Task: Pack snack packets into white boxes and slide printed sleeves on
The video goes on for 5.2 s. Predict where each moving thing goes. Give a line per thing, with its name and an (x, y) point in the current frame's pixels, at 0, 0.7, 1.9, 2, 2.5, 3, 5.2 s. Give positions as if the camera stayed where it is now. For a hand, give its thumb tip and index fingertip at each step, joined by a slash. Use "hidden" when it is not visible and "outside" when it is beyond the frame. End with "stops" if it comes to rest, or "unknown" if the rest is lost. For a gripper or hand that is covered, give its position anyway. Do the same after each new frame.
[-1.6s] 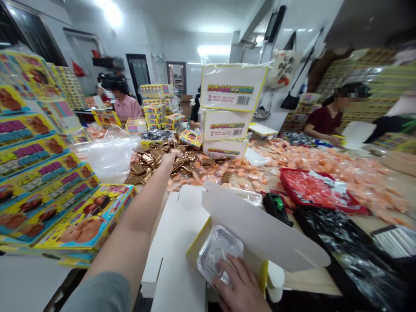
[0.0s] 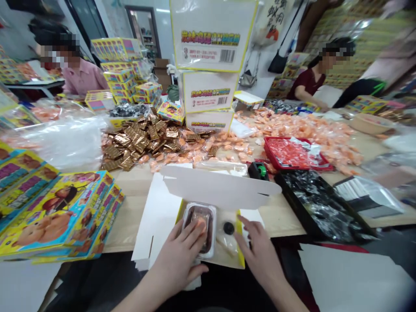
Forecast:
yellow printed snack box: (212, 227) (201, 211) (201, 211) (201, 211) (201, 211) (201, 211) (197, 221)
gold-brown sauce packet: (199, 224) (193, 211) stops
orange candy in clear wrapper: (201, 225) hidden (197, 218) (197, 218) (193, 222) (196, 222) (194, 220)
pair of wrapped orange candies: hidden hidden (298, 215) (248, 249) (218, 226) (222, 226) (222, 226)
left hand: (207, 270)/(213, 233) (180, 162)/(177, 163) (164, 207)/(167, 192) (231, 262)/(228, 222) (192, 212)/(191, 204) (203, 231)/(201, 212) (170, 209)/(170, 208)
right hand: (239, 234)/(237, 220) (245, 154)/(244, 154) (290, 202)/(281, 200) (262, 241)/(246, 232) (219, 213)/(211, 204) (227, 210)/(218, 200) (296, 153)/(294, 155)

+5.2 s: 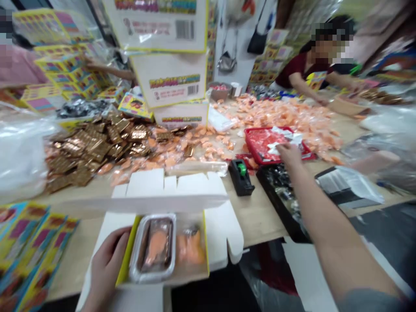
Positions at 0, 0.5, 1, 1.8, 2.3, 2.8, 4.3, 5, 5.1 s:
yellow printed snack box: (168, 241) (165, 240) (168, 242) (165, 239) (170, 258) (168, 231) (164, 225) (170, 243) (174, 241)
small white sachet: hidden hidden (272, 164) (170, 253) hidden hidden hidden hidden hidden
left hand: (126, 238)/(130, 233) (122, 247)/(127, 239) (131, 267)/(133, 245) (119, 203)/(120, 197) (133, 272)/(139, 235) (135, 256)/(140, 218) (111, 214)/(126, 193) (148, 287)/(146, 250) (174, 261)/(171, 226)
right hand: (276, 147)/(275, 149) (266, 153)/(267, 150) (267, 155)/(268, 160) (212, 212)/(221, 204) (200, 271)/(202, 234) (204, 248)/(203, 222) (196, 231)/(201, 215) (191, 212)/(189, 195) (198, 212)/(193, 195)

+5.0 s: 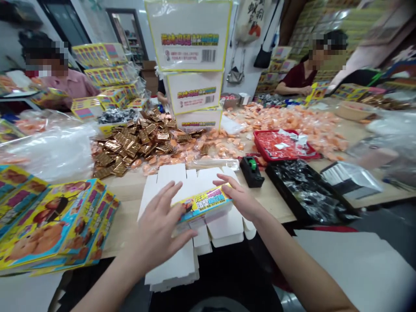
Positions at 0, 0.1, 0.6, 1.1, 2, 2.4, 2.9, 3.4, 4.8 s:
yellow printed snack box: (203, 206) (208, 203) (215, 197) (215, 198) (212, 199) (211, 199) (212, 202) (214, 200) (207, 203)
left hand: (195, 225)/(190, 204) (209, 214)/(206, 191) (209, 202)/(233, 186) (214, 204)/(231, 187) (213, 211)/(223, 205) (220, 206)/(229, 195) (231, 202)/(227, 187) (199, 212)/(204, 188) (189, 228)/(198, 216)
right hand: (219, 183)/(214, 175) (225, 184)/(218, 175) (255, 178)/(262, 172) (268, 175)/(270, 179) (232, 198)/(230, 183) (233, 202)/(234, 184) (251, 205)/(261, 188) (262, 166)/(261, 169) (200, 213)/(206, 195)

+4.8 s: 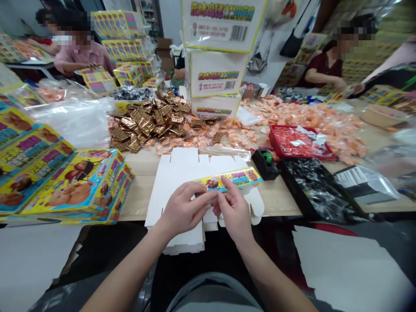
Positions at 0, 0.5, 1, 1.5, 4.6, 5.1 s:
yellow printed snack box: (224, 184) (227, 183) (120, 148) (62, 182) (65, 173) (65, 173)
white folding box with yellow edges: hidden hidden (215, 191) (215, 191) (235, 178) (240, 184)
left hand: (206, 203)/(216, 193) (213, 193)/(216, 181) (105, 188)/(90, 168) (95, 214)/(77, 201) (206, 169)/(204, 166) unknown
right hand: (217, 191)/(222, 177) (225, 202)/(238, 181) (188, 244)/(181, 225) (190, 235)/(184, 222) unknown

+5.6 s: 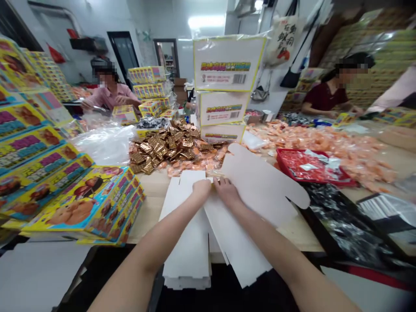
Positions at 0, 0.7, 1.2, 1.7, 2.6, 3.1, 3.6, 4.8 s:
white folding box with yellow edges: (250, 217) (237, 223) (242, 215) (230, 212) (208, 218) (211, 214) (214, 210) (222, 210)
left hand: (216, 186)/(214, 180) (215, 250)/(223, 235) (218, 245)/(222, 241) (221, 238)/(222, 240) (197, 249)/(202, 253) unknown
right hand: (221, 185)/(215, 179) (260, 253)/(256, 243) (263, 234)/(256, 224) (240, 265)/(237, 269) (256, 256)/(247, 253) (249, 172)/(247, 174) (250, 172)/(250, 175) (282, 165)/(292, 151)

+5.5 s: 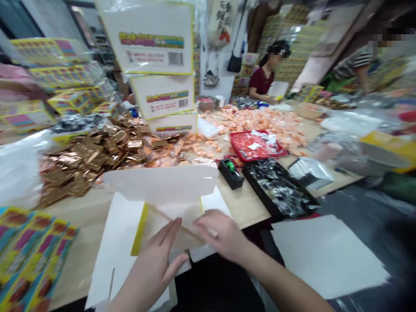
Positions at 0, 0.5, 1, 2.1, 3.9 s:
wrapped wooden sticks: (176, 223) (191, 222) (191, 222) (191, 222) hidden
foil tray: hidden (307, 167) (314, 164) (163, 218) hidden
left hand: (185, 250)/(183, 221) (190, 245)/(188, 228) (191, 242)/(189, 226) (168, 244)/(171, 238) (59, 171)/(51, 172)
right hand: (204, 222)/(199, 217) (312, 171)/(310, 173) (309, 169)/(312, 169) (296, 200)/(290, 200) unknown

